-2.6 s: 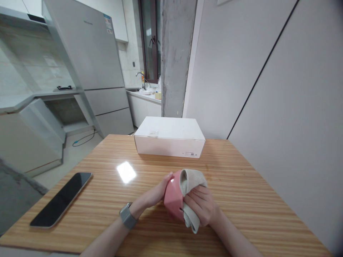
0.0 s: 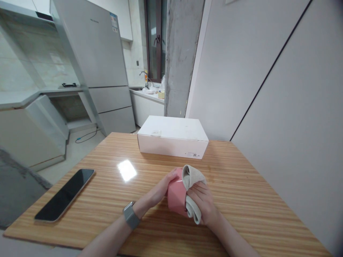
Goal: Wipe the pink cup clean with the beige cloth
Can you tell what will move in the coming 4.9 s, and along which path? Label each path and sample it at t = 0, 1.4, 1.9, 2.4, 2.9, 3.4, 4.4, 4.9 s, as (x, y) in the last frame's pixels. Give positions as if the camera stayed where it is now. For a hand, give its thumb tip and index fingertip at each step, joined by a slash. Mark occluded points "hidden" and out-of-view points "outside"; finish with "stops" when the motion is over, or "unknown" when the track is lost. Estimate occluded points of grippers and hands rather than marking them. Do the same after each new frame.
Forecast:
pink faceted cup: (177, 193) (184, 193) (188, 188) (184, 191) (182, 188) (182, 190) (183, 187) (179, 194)
beige cloth: (193, 190) (201, 190) (203, 184) (199, 186) (198, 184) (199, 187) (198, 182) (195, 195)
left hand: (178, 171)/(189, 174) (177, 173)/(186, 171) (184, 190)/(186, 168) (175, 171)/(189, 183) (176, 169)/(189, 173) (181, 182)/(187, 166) (183, 181)/(184, 165) (180, 173)/(193, 180)
right hand: (188, 211)/(181, 197) (195, 210)/(187, 194) (200, 204)/(188, 187) (196, 208)/(186, 188) (196, 207)/(185, 185) (194, 208)/(185, 191) (197, 200)/(186, 189) (192, 211)/(181, 198)

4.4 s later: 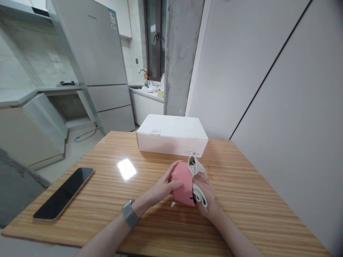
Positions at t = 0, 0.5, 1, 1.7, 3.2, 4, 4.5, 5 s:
pink faceted cup: (183, 185) (178, 192) (179, 185) (179, 177) (184, 171) stops
beige cloth: (198, 180) (195, 193) (199, 188) (196, 169) (199, 169) (200, 170) stops
left hand: (182, 179)/(184, 164) (179, 171)/(192, 178) unknown
right hand: (197, 199)/(186, 187) (191, 209)/(180, 196) (193, 206)/(183, 192) (195, 168)/(189, 163) (200, 165)/(193, 160) (203, 165)/(194, 162) (201, 164)/(191, 163) (202, 166)/(197, 163)

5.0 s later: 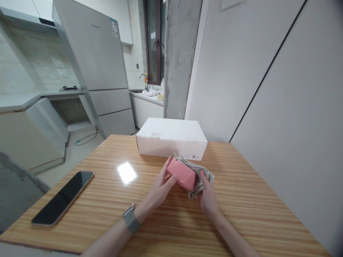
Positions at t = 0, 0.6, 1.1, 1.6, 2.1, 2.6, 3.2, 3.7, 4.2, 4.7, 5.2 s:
pink faceted cup: (182, 173) (180, 174) (176, 173) (176, 171) (184, 167) (179, 168) (182, 169) (177, 172) (183, 171) (180, 173) (179, 172)
beige cloth: (199, 175) (198, 175) (194, 170) (198, 170) (203, 171) (201, 171) (202, 170) (201, 171) (202, 169) (200, 168) hidden
left hand: (179, 177)/(172, 157) (180, 179)/(173, 161) (184, 183)/(168, 157) (180, 177)/(166, 160) (173, 167)/(169, 158) (176, 171)/(170, 161) (172, 168)/(169, 156) (177, 176)/(170, 160) (170, 169)/(169, 159) (178, 176)/(172, 161) (170, 172)/(166, 156)
right hand: (201, 169)/(196, 166) (198, 170)/(192, 166) (192, 171)/(192, 159) (195, 172)/(185, 171) (202, 167)/(193, 165) (201, 167)/(191, 164) (200, 167)/(191, 164) (199, 170)/(190, 165) (200, 167)/(192, 163) (198, 168)/(186, 163) unknown

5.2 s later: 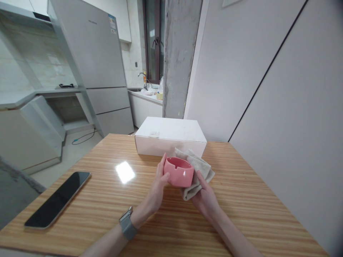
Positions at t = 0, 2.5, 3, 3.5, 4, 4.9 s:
pink faceted cup: (178, 172) (175, 178) (179, 173) (173, 172) (180, 173) (175, 169)
beige cloth: hidden (191, 175) (197, 172) (198, 173) (198, 174) (213, 207)
left hand: (170, 172)/(165, 156) (168, 164)/(183, 179) (186, 191)/(169, 157) (174, 169)/(169, 160) (185, 188)/(172, 157) (181, 182)/(165, 154)

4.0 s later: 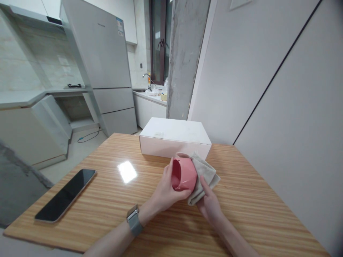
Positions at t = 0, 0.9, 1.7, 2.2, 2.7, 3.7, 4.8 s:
pink faceted cup: (184, 175) (179, 171) (215, 188) (231, 184) (233, 184) (228, 182) (228, 182)
beige cloth: (204, 176) (218, 210) (251, 242) (255, 245) (260, 240) stops
left hand: (189, 190)/(176, 158) (185, 184)/(169, 155) (221, 209)/(209, 168) (240, 201)/(227, 165) (243, 201)/(225, 166) (169, 219)/(170, 228) (170, 219)/(170, 228)
right hand: (198, 175)/(190, 172) (224, 192)/(217, 197) (254, 219)/(253, 208) (258, 219)/(257, 223) (269, 220)/(265, 219) (183, 221)/(183, 233) (182, 222)/(183, 233)

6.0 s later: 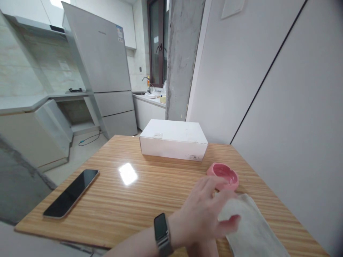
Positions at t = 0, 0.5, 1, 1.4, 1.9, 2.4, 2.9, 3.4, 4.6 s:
pink faceted cup: (223, 177) (225, 178) (167, 163) (134, 160) stops
beige cloth: (250, 227) (250, 227) (250, 227) (250, 227) (250, 227) (241, 226) (192, 216) (120, 205) (111, 206)
left hand: (238, 218)/(237, 195) (235, 191)/(220, 167) (174, 170)/(161, 153) (140, 162)/(126, 154) (141, 161)/(122, 151) (176, 190)/(175, 171) (178, 206)/(178, 198) (114, 194)/(110, 186) (167, 209)/(167, 216)

